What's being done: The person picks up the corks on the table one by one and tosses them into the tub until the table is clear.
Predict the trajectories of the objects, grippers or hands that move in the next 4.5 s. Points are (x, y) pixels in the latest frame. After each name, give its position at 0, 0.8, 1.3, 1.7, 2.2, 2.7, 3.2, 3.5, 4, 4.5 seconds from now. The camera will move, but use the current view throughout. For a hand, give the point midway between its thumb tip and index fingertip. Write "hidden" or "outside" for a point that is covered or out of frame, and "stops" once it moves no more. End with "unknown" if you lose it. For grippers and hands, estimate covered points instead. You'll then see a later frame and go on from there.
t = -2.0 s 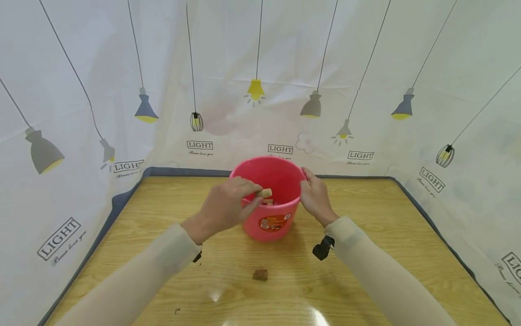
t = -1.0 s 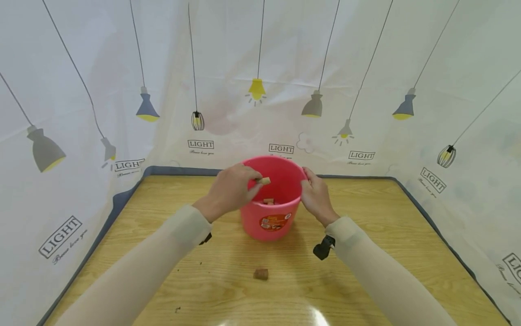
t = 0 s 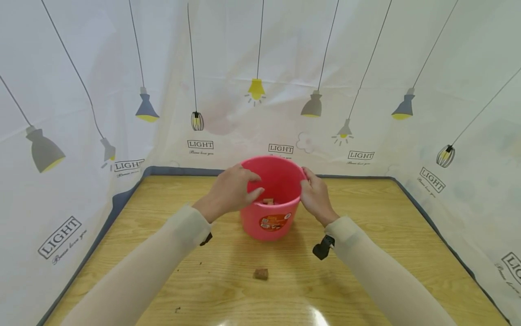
left hand: (263, 186) (269, 195) (270, 207) (271, 212) (272, 227) (272, 243) (265, 253) (264, 260) (261, 267) (261, 272)

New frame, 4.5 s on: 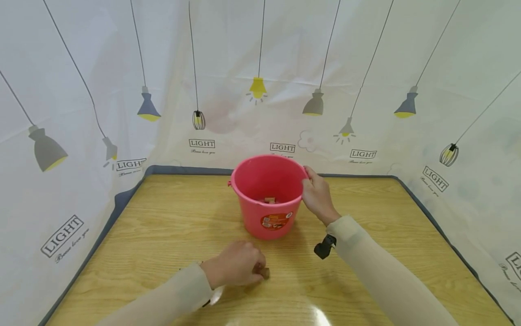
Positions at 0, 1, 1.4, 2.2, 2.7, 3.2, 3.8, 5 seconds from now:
dark brown cork: (264, 273) (263, 258) (264, 249) (267, 230) (268, 214) (269, 200) (266, 187) hidden
left hand: (263, 271) (263, 258) (267, 250) (271, 231) (270, 217) (270, 204) (267, 191) (265, 189)

